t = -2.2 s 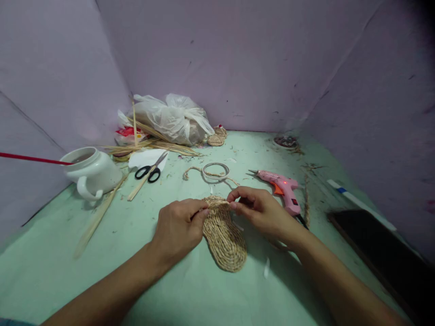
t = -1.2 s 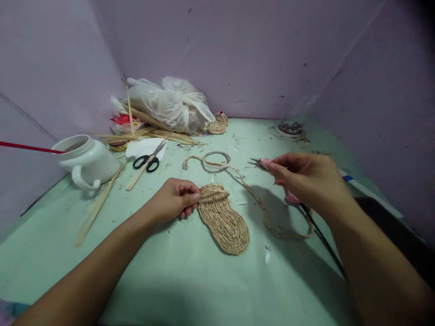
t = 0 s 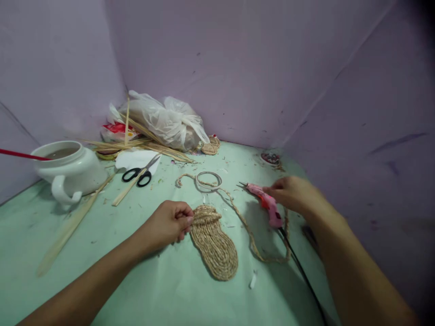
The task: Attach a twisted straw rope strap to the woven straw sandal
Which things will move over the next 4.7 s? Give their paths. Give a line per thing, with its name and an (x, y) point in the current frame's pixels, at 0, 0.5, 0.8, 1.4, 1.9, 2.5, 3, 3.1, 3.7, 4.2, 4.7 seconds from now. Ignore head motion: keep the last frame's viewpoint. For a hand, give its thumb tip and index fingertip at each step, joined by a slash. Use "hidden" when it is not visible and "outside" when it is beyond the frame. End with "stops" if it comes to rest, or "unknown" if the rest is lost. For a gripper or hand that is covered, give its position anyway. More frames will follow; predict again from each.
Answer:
pink hot glue gun: (266, 199) (281, 191) (271, 221) (238, 234) (236, 234) (236, 234) (235, 234) (236, 234) (257, 194) stops
right hand: (263, 192)/(273, 201) (276, 206)/(282, 208) (267, 244)/(265, 244) (237, 255)/(234, 250) (233, 253)/(235, 258) (233, 253)/(236, 259) (232, 253)/(235, 260) (232, 253)/(235, 259) (259, 196)/(262, 208) (218, 216)/(213, 213) (219, 217)/(213, 215)

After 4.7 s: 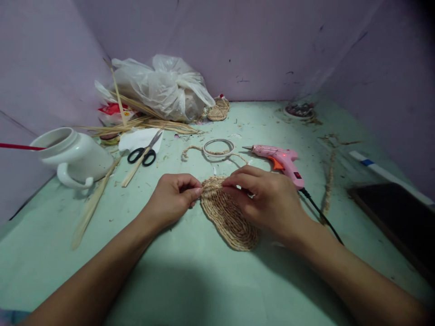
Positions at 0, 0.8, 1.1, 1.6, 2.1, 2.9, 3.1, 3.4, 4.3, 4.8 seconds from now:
short twisted straw strap: (213, 187) (217, 188) (217, 189) (215, 189) (220, 193) (220, 189) (219, 187) (215, 184) (209, 185) (210, 185)
left hand: (203, 191)/(202, 194) (204, 197)/(200, 196) (200, 198)/(199, 198) (197, 199)/(197, 199) (200, 202)/(201, 205) (207, 187)/(207, 188) (208, 185)/(210, 189) (205, 185)/(208, 191) (191, 178)/(192, 181) (200, 190)/(203, 191)
right hand: (229, 188)/(221, 187) (234, 189)/(229, 182) (237, 190)/(235, 188) (233, 188)/(232, 185) (243, 206)/(248, 212) (232, 191)/(235, 193) (229, 187)/(231, 185) (223, 184)/(216, 174) (223, 182)/(216, 180) (223, 182)/(218, 180)

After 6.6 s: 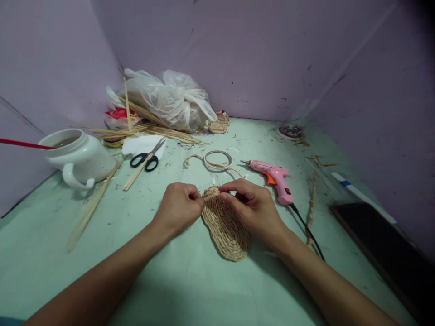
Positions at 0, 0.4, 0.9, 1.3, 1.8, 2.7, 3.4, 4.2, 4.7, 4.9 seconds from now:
woven straw sandal: (225, 225) (225, 226) (224, 227) (224, 227) (224, 229) (226, 227) (225, 227) (213, 215) (209, 214) (209, 214)
left hand: (199, 201)/(201, 208) (200, 202)/(200, 210) (198, 203)/(199, 208) (198, 204)/(199, 208) (196, 208)/(198, 210) (202, 206)/(203, 206) (197, 207)/(203, 208) (198, 206)/(203, 208) (196, 208)/(199, 213) (195, 210)/(199, 215)
right hand: (223, 194)/(218, 191) (222, 195)/(217, 191) (222, 196)/(217, 192) (222, 196)/(217, 193) (223, 197)/(218, 194) (229, 199)/(232, 197) (228, 197)/(231, 198) (212, 217)/(208, 218) (209, 210)/(213, 217) (211, 210)/(214, 216)

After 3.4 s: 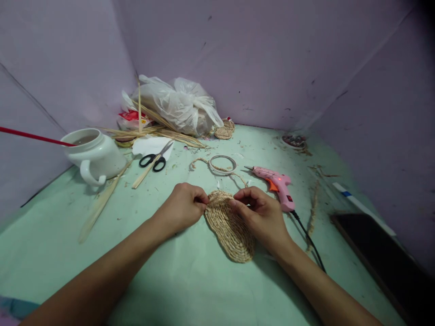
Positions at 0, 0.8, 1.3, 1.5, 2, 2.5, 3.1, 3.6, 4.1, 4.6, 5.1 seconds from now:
woven straw sandal: (229, 228) (218, 216) (216, 215) (216, 215) (216, 216) (216, 215) (215, 215) (228, 228) (229, 228) (230, 228) (230, 233)
left hand: (202, 207)/(208, 209) (203, 207)/(207, 209) (201, 209)/(204, 214) (200, 210)/(203, 215) (201, 210)/(203, 214) (201, 209)/(202, 213) (204, 209)/(204, 213) (203, 204)/(204, 207) (205, 206)/(209, 205) (201, 207)/(204, 209) (194, 191)/(195, 194)
right hand: (232, 200)/(235, 201) (217, 218)/(212, 218) (213, 212)/(216, 218) (215, 211)/(218, 218) (214, 211)/(214, 215) (219, 218)/(214, 217) (216, 218)/(212, 215) (246, 197)/(242, 198) (236, 202)/(232, 205) (237, 203)/(236, 205) (282, 177)/(280, 179)

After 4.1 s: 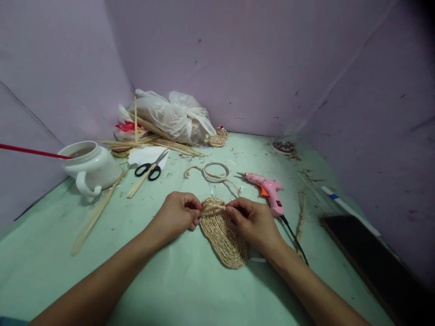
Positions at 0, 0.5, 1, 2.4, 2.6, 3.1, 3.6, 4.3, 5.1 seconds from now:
left hand: (198, 213)/(202, 212) (194, 215)/(198, 217) (187, 199)/(189, 202) (245, 201)/(259, 203) (241, 206)/(260, 203) unknown
right hand: (229, 209)/(225, 211) (229, 209)/(228, 212) (270, 183)/(269, 185) (265, 179)/(262, 186) (262, 183)/(259, 187) (260, 184)/(254, 186) (263, 184)/(257, 187) (249, 189)/(244, 196) (246, 189)/(244, 198)

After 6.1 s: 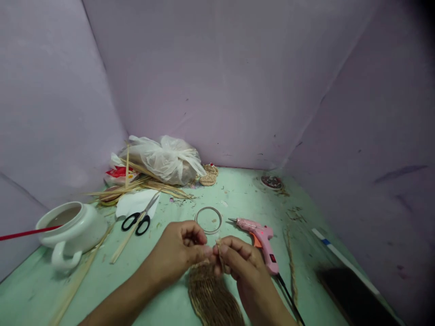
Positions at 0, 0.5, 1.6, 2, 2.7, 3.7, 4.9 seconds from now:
long twisted straw rope: (222, 258) (212, 262) (214, 249) (215, 259) (212, 256) (239, 268) (234, 262)
thin roll of tape: (208, 220) (208, 220) (208, 220) (208, 220) (208, 220) (214, 208) (204, 215)
left hand: (218, 257)/(206, 248) (208, 256)/(211, 265) (200, 260)/(210, 265) (181, 221)/(183, 229) (204, 245)/(207, 258) (204, 222)/(204, 227) (213, 234)/(214, 241)
right hand: (219, 244)/(215, 256) (209, 261)/(211, 277) (210, 257)/(214, 265) (213, 247)/(216, 258) (215, 257)/(219, 264) (235, 237)/(231, 243) (224, 253)/(218, 252)

